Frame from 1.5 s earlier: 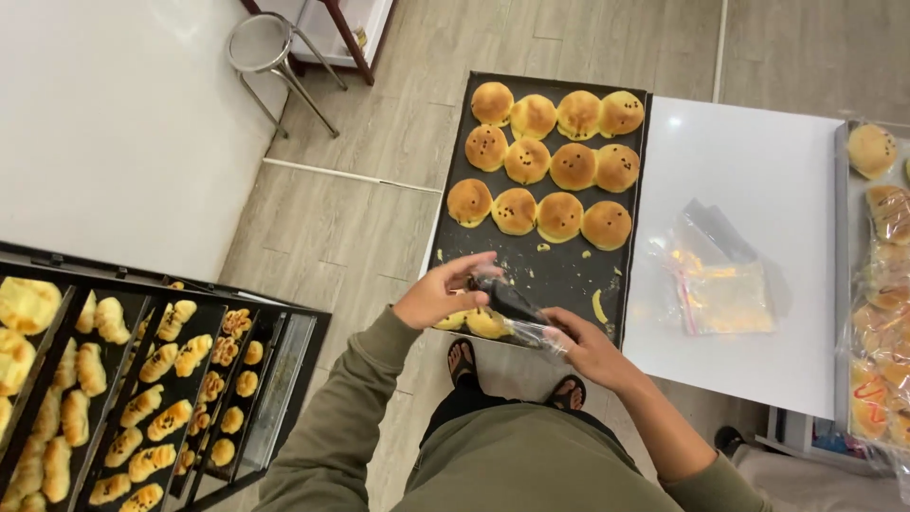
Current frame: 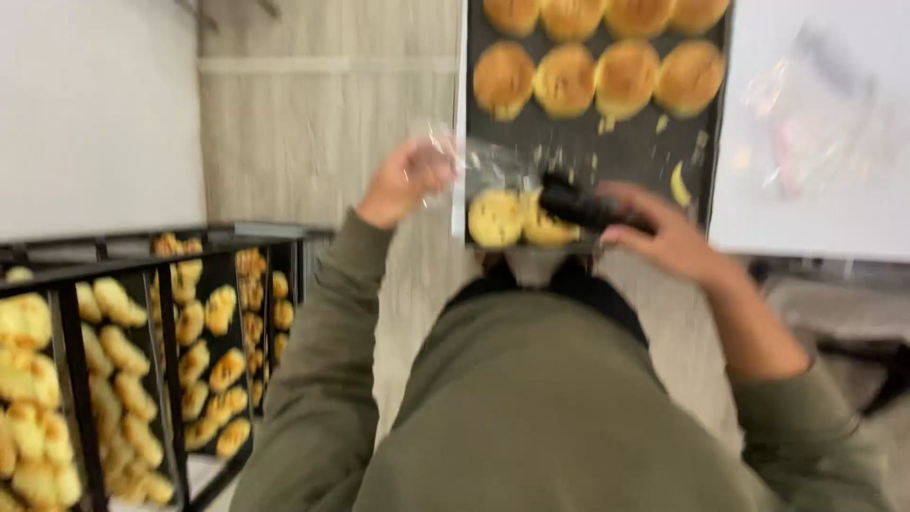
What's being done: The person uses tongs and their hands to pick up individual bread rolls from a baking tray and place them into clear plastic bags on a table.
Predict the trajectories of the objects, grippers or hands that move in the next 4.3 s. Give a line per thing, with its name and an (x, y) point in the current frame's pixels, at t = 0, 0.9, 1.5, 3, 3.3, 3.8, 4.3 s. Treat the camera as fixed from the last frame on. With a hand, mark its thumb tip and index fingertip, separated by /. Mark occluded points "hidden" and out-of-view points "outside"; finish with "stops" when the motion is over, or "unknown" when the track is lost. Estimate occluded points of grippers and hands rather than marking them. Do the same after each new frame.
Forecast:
black tongs: (590, 209) (591, 181) (611, 204) (605, 195) (616, 185) (593, 182) (617, 180)
clear plastic bag: (476, 164) (437, 233) (410, 267) (532, 165) (522, 132) (498, 143) (520, 136)
pale chocolate chip bun: (549, 219) (549, 219) (549, 219) (568, 184) (579, 162) (558, 154) (577, 147)
left hand: (448, 172)/(450, 147) (412, 242)/(414, 221) (385, 280)/(387, 260) (523, 151)/(519, 129) (513, 127)/(520, 105) (490, 126)/(487, 126) (511, 111)/(508, 91)
right hand: (607, 234)/(601, 192) (613, 178)/(600, 170) (628, 200)/(616, 193) (638, 220)/(635, 204) (636, 208)/(626, 201) (606, 208)/(602, 201) (626, 203)/(619, 199)

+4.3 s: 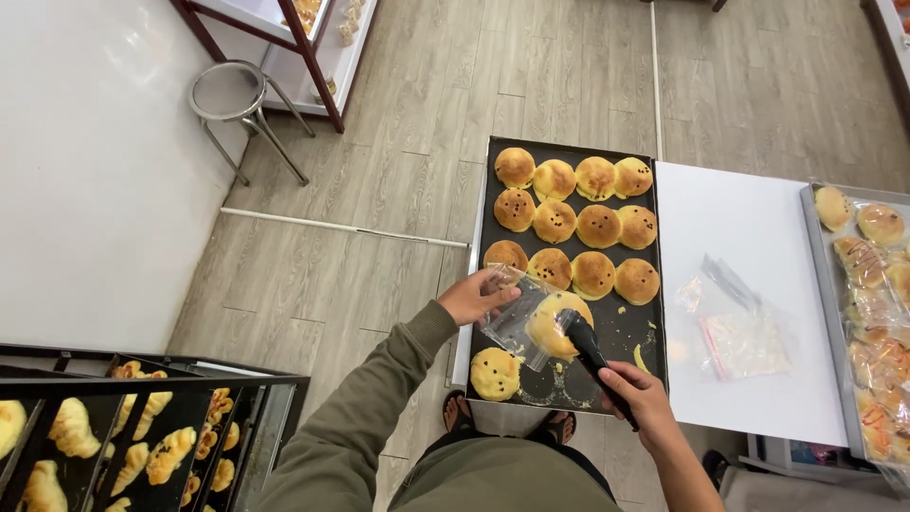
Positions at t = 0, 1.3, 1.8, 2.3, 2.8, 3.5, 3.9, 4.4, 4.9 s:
black tongs: (591, 353) (598, 362) (623, 372) (556, 373) (558, 376) (528, 377) (627, 349) (628, 344) (593, 327)
clear plastic bag: (520, 310) (515, 309) (518, 317) (547, 366) (549, 371) (513, 366) (478, 324) (514, 356) (516, 372)
left hand: (518, 292)/(510, 278) (499, 295)/(498, 289) (499, 302)/(501, 295) (539, 365)/(548, 330) (528, 369)/(536, 336) (480, 355)/(492, 337) (442, 316)/(450, 310) (485, 350)/(482, 335) (494, 371)/(486, 365)
right hand: (601, 372)/(594, 369) (608, 378)/(602, 379) (629, 386)/(662, 373) (571, 400)/(564, 371) (572, 402)/(567, 380) (534, 388)/(538, 379) (642, 360)/(632, 363) (640, 350)/(641, 366) (603, 342)/(604, 322)

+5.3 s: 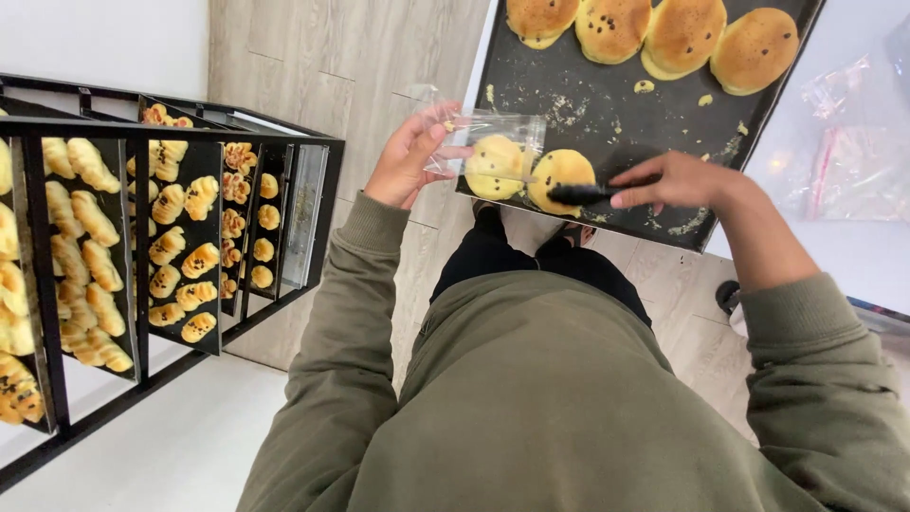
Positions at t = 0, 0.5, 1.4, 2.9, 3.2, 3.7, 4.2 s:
black tongs: (591, 193) (599, 193) (576, 195) (663, 152) (645, 133) (567, 116) (533, 58)
clear plastic bag: (486, 145) (513, 98) (508, 101) (623, 110) (594, 91) (536, 60) (523, 17)
pale chocolate chip bun: (562, 182) (585, 146) (551, 180) (623, 121) (612, 91) (540, 68) (516, 13)
left hand: (444, 122)/(453, 109) (493, 49)/(501, 66) (483, 60)/(489, 63) (640, 83)/(606, 44) (564, 88)/(556, 53) (545, 88)/(522, 22) (531, 34)/(526, 6)
right hand: (609, 204)/(617, 183) (602, 209)/(615, 195) (594, 211)/(599, 192) (682, 182)/(679, 159) (656, 165)/(659, 141) (569, 151)/(580, 137) (536, 97)/(553, 88)

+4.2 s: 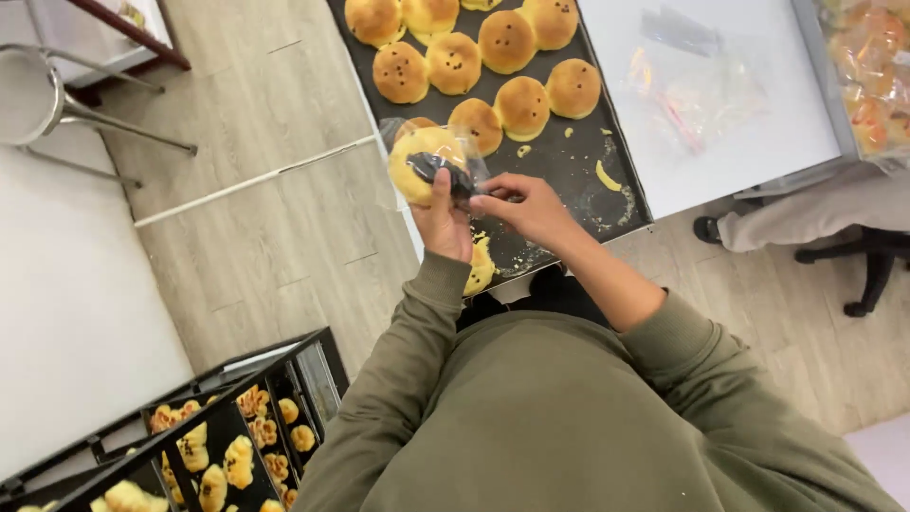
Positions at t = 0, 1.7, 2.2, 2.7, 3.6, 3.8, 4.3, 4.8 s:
black tongs: (455, 181) outside (772, 15) (731, 86) (599, 139) (554, 152) (492, 219) (493, 206)
clear plastic bag: (429, 162) (808, 21) hidden hidden hidden hidden hidden hidden
pale chocolate chip bun: (425, 164) (811, 13) hidden hidden hidden hidden hidden hidden
clear plastic bag: hidden hidden hidden (647, 117) (518, 186) (485, 185) (402, 182) (466, 164)
left hand: (442, 168)/(426, 155) (571, 139)/(547, 130) (647, 112)/(649, 96) (660, 142)/(656, 125) (513, 158)/(502, 145) (495, 209)/(480, 178) (423, 183)/(425, 182) (483, 219)/(474, 199)
right hand: (475, 202)/(479, 188) outside outside (744, 105)/(746, 84) (565, 177)/(565, 152) (507, 197)/(524, 172) (523, 231)/(524, 247) (511, 231)/(506, 223)

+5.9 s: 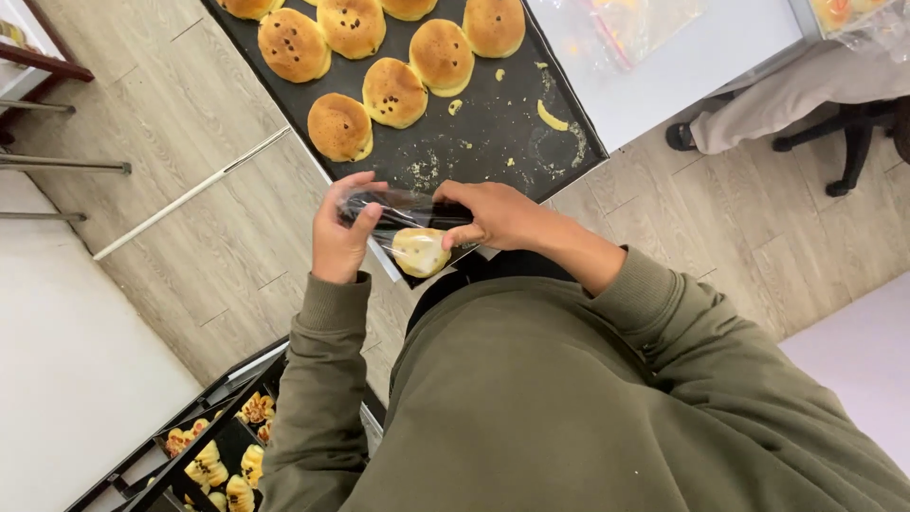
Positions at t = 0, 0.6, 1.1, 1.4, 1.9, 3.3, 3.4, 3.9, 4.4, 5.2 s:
black tongs: (409, 212) (496, 199) (457, 200) (461, 201) (469, 224) (447, 245) (440, 245) (465, 236) (457, 198) (460, 192)
clear plastic bag: (398, 220) (327, 249) (337, 281) (388, 300) (395, 301) (394, 302) (390, 299) (360, 229) (355, 194) (368, 180)
pale chocolate chip bun: (419, 250) (419, 250) (419, 250) (419, 250) (419, 250) (421, 250) (420, 249) (430, 233) (427, 183) (439, 174)
left hand: (375, 207)/(363, 178) (283, 229)/(292, 217) (305, 258)/(321, 248) (359, 278)/(377, 272) (365, 276)/(384, 271) (358, 279)/(379, 274) (354, 277)/(375, 273) (318, 217)/(338, 208) (340, 179)/(333, 162) (339, 173)/(329, 159)
right hand: (438, 250)/(440, 210) (513, 207)/(514, 195) (466, 207)/(462, 177) (473, 207)/(468, 184) (481, 230)/(476, 213) (464, 241)/(478, 248) (461, 244)/(470, 251) (492, 240)/(484, 228) (485, 213)/(480, 198) (475, 199)/(492, 187)

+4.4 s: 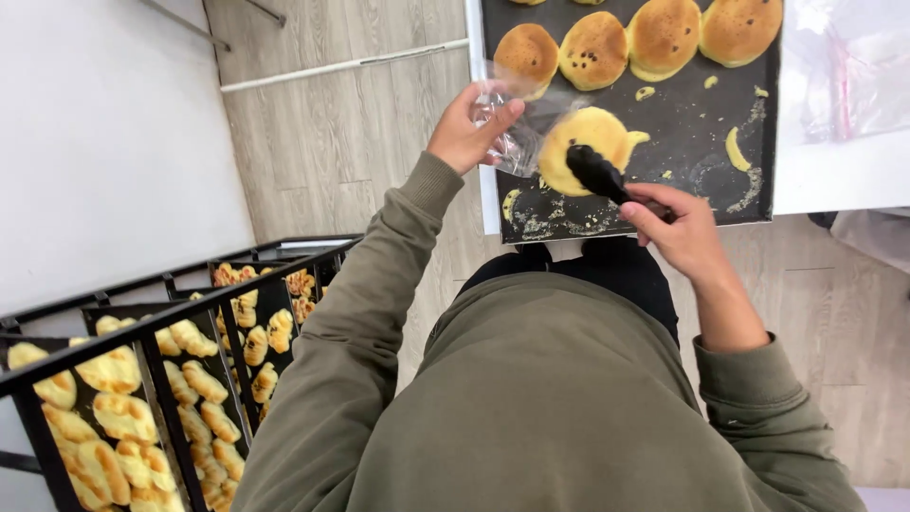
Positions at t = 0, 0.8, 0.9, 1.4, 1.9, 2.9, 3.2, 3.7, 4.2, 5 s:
black tongs: (604, 179) (611, 175) (624, 182) (606, 197) (686, 165) (602, 198) (611, 202) (568, 178) (595, 147) (649, 147)
clear plastic bag: (518, 128) (530, 121) (530, 127) (579, 173) (501, 173) (496, 175) (549, 160) (545, 167) (536, 193) (563, 207)
pale chocolate chip bun: (584, 151) (604, 147) (624, 148) (638, 141) (638, 141) (573, 186) (574, 185) (541, 170) (526, 190) (561, 202)
left hand: (521, 105)/(509, 88) (510, 101)/(503, 84) (511, 103)/(503, 87) (548, 177)/(564, 126) (480, 169)/(487, 145) (467, 157)/(471, 143) (528, 148)/(525, 123) (533, 170)/(542, 146) (529, 193)/(524, 159) (560, 198)/(545, 155)
right hand: (626, 207)/(625, 190) (626, 188)/(642, 186) (640, 191)/(676, 193) (617, 216)/(614, 184) (702, 193)/(697, 167) (628, 214)/(628, 194) (632, 220)/(632, 197) (594, 192)/(611, 182) stops

